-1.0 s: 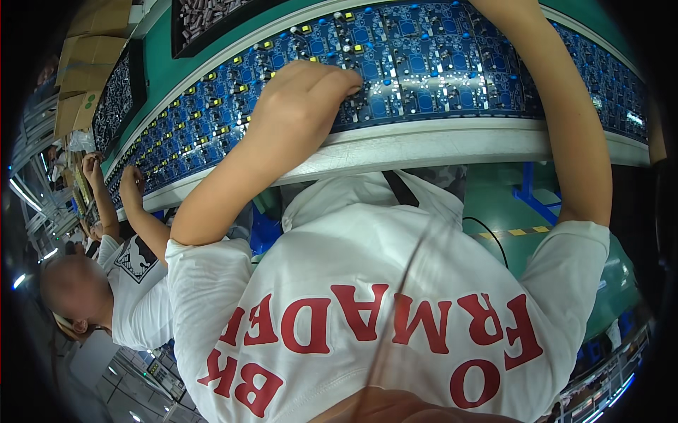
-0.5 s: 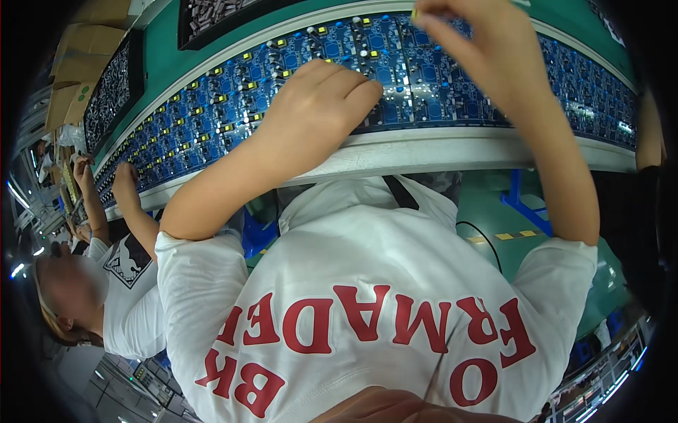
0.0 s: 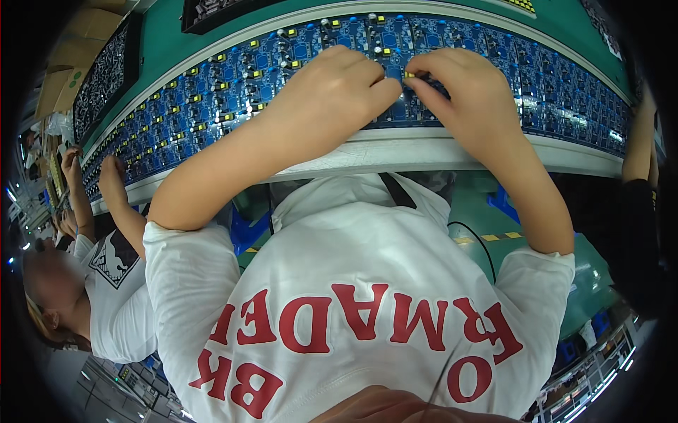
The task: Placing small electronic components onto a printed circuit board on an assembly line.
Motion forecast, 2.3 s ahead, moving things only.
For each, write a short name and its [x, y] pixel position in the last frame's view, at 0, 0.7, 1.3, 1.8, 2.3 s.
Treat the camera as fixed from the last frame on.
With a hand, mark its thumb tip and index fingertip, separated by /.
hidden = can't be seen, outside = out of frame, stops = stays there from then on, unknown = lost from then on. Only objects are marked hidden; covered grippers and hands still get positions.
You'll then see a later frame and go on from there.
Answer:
small yellow electronic component: [407, 75] [458, 122] [458, 125] stops
left hand: [363, 98]/[383, 89] [344, 87]/[356, 80] [348, 87]/[357, 81] [352, 87]/[361, 82] [354, 93]/[371, 88]
right hand: [411, 83]/[417, 69] [456, 127]/[460, 114] [457, 131]/[461, 119] stops

